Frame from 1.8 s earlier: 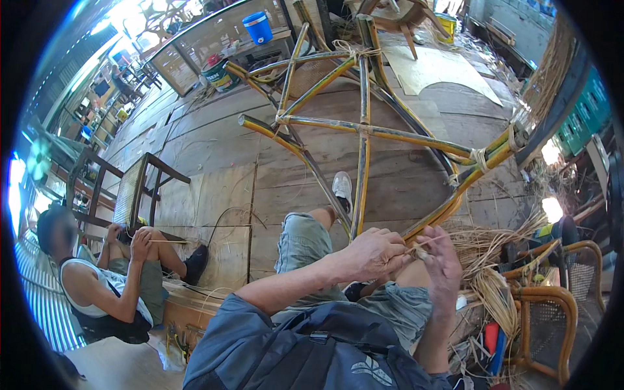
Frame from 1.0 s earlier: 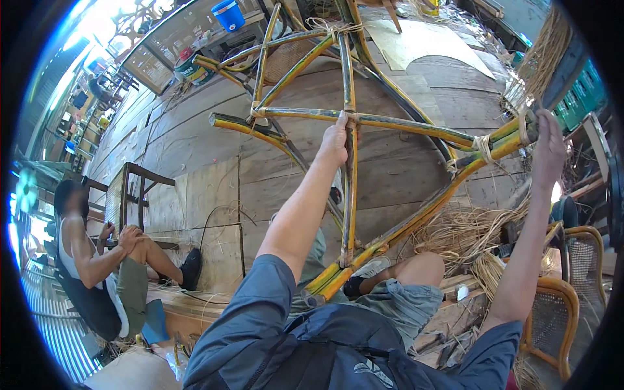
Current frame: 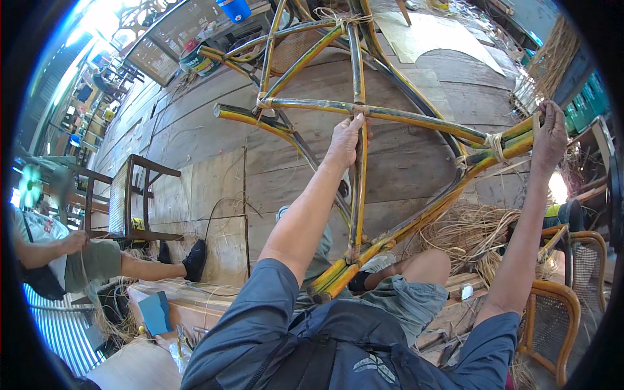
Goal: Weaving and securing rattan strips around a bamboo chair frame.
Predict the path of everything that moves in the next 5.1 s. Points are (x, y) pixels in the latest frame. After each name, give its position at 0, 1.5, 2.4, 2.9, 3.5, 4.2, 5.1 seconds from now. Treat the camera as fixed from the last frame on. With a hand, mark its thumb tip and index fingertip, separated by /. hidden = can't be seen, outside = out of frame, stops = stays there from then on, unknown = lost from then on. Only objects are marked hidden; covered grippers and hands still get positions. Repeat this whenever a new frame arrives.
thin rattan strip: (539, 122) (544, 104) (380, 163) (381, 141) (369, 124) (366, 117) (371, 110)
left hand: (361, 114)/(367, 121) (355, 120)/(361, 123) (347, 134)/(355, 134) (350, 121)/(352, 119) (369, 140)/(353, 119) (359, 119)/(364, 120) (362, 113)/(372, 120)
right hand: (547, 107)/(545, 99) (552, 111)/(546, 102) (391, 174)/(385, 175) (399, 151)/(395, 153) (378, 121)/(383, 118) (370, 111)/(375, 109) (367, 100)/(375, 110)

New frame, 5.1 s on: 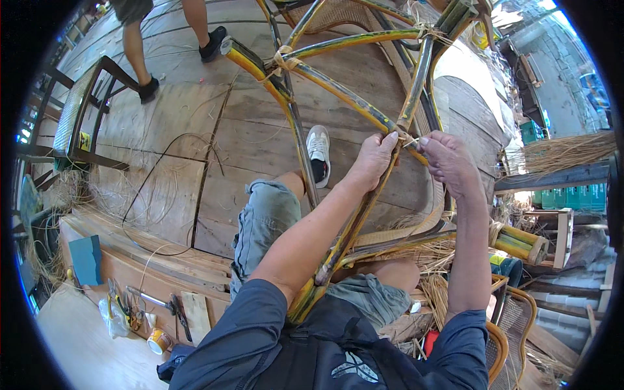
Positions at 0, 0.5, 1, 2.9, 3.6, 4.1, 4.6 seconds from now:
bamboo chair frame: (400, 133) (400, 132) (397, 131) (368, 126) (399, 134) (397, 132) (394, 130)
thin rattan strip: (411, 141) (411, 147) (410, 147) (287, 137) (340, 109) (421, 127) (418, 128)
left hand: (394, 133)/(400, 144) (395, 135)/(400, 143) (393, 133)/(395, 143) (354, 127)/(359, 128) (390, 134)/(397, 131) (404, 140)/(403, 141) (398, 144)/(394, 142)
right hand: (422, 138)/(423, 152) (419, 153)/(420, 166) (423, 157)/(425, 168) outside/(402, 6) (384, 116)/(388, 112) (469, 109)/(457, 113) (443, 101)/(437, 107)

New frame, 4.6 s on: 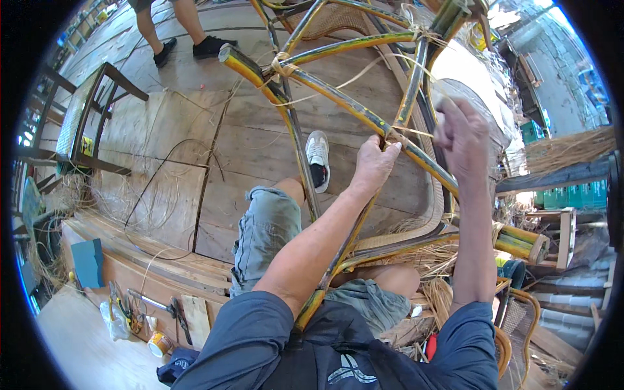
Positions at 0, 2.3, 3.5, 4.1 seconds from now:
thin rattan strip: (417, 132) (422, 112) (440, 100) (435, 148)
left hand: (398, 148)/(395, 147) (394, 121)/(397, 135) (394, 138)/(397, 144) (394, 138)/(396, 144)
right hand: (440, 104)/(435, 110) (459, 110)/(456, 104) (425, 156)/(432, 163) (409, 167)/(411, 162)

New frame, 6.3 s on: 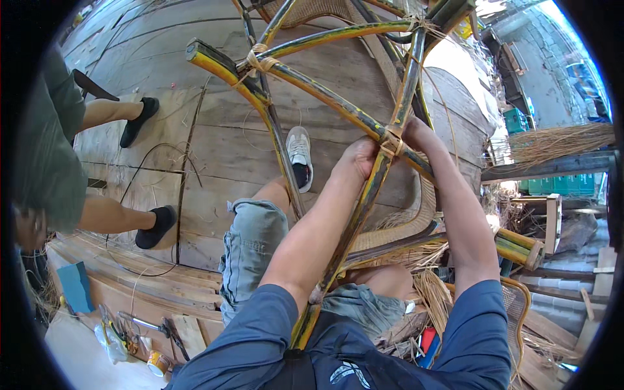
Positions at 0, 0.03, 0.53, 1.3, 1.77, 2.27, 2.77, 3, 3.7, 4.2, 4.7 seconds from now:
bamboo chair frame: (391, 142) (393, 141) (393, 136) (380, 139) (390, 143) (393, 140) (381, 132) (369, 119) stops
thin rattan strip: (439, 97) (443, 98) (477, 246) (382, 141) (383, 148) (399, 157) (391, 185) (376, 179) (274, 130) (407, 197) (401, 204)
left hand: (384, 127)/(396, 133) (386, 125)/(397, 131) (381, 119)/(387, 119) (363, 118)/(375, 120) (329, 108)/(379, 114) (383, 121)/(392, 136) (374, 116)/(381, 130) (353, 135)/(348, 149) unknown
right hand: (394, 133)/(399, 135) (398, 134)/(403, 134) (496, 342)/(498, 335) (569, 185)/(568, 167) (362, 107)/(364, 104) (425, 176)/(411, 164) (377, 227)/(380, 219) (354, 235)/(354, 224) (368, 235)/(364, 224) (433, 210)/(423, 209) (414, 208)/(409, 200)

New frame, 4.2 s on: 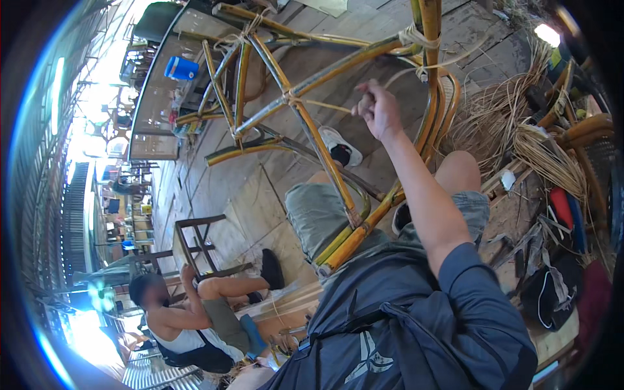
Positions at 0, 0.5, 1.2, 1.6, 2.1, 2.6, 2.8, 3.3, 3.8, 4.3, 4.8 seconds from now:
bamboo chair frame: (291, 97) (286, 98) (291, 103) (299, 103) (288, 107) (298, 99) (312, 95) (317, 88) (323, 86) (308, 93) (301, 94)
thin rattan strip: (331, 106) (343, 112) (362, 101) (361, 100) (341, 102) (323, 104) (332, 105) (302, 99) (348, 99) (327, 100) (341, 102)
left hand: (229, 280)/(226, 273) (279, 106)/(278, 120) (283, 103)/(301, 121) (289, 103)/(304, 120) (286, 105)/(297, 114) (302, 101)/(315, 109) (316, 101)/(325, 108) (296, 95)/(308, 89) (371, 123)/(387, 141) (294, 98)/(303, 93) (296, 97)/(305, 92)
right hand: (369, 86)/(359, 95) (374, 99)/(362, 100) (375, 95)/(358, 100) (370, 100)/(358, 102) (375, 103)/(360, 106) (336, 116)/(337, 110) (340, 111)/(343, 111) (316, 100)/(318, 108) (356, 111)/(357, 115) (350, 107)/(350, 113) (361, 113)/(363, 119)

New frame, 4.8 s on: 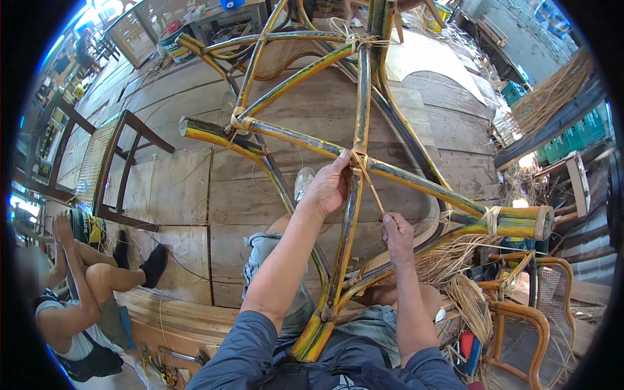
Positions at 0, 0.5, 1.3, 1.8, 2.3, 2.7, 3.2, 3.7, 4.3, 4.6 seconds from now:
thin rattan strip: (373, 189) (373, 191) (365, 197) (338, 199) (359, 169) (347, 156) (357, 167) (359, 175) (406, 190) (386, 199)
left hand: (347, 153)/(358, 157) (345, 155)/(356, 158) (343, 184)/(365, 206) (326, 190)/(333, 190) (209, 168)/(211, 162) (343, 206)/(351, 185) (362, 180)/(363, 199) (367, 177)/(366, 189) (368, 180)/(364, 191) (363, 181)/(358, 193)
right hand: (386, 217)/(381, 220) (386, 219)/(381, 221) (356, 210)/(352, 215) (367, 179)/(360, 177) (372, 178)/(364, 178) (367, 182)/(359, 183) (368, 190)/(364, 194) (415, 161)/(410, 163) (575, 129)/(586, 119) (389, 152)/(388, 140)

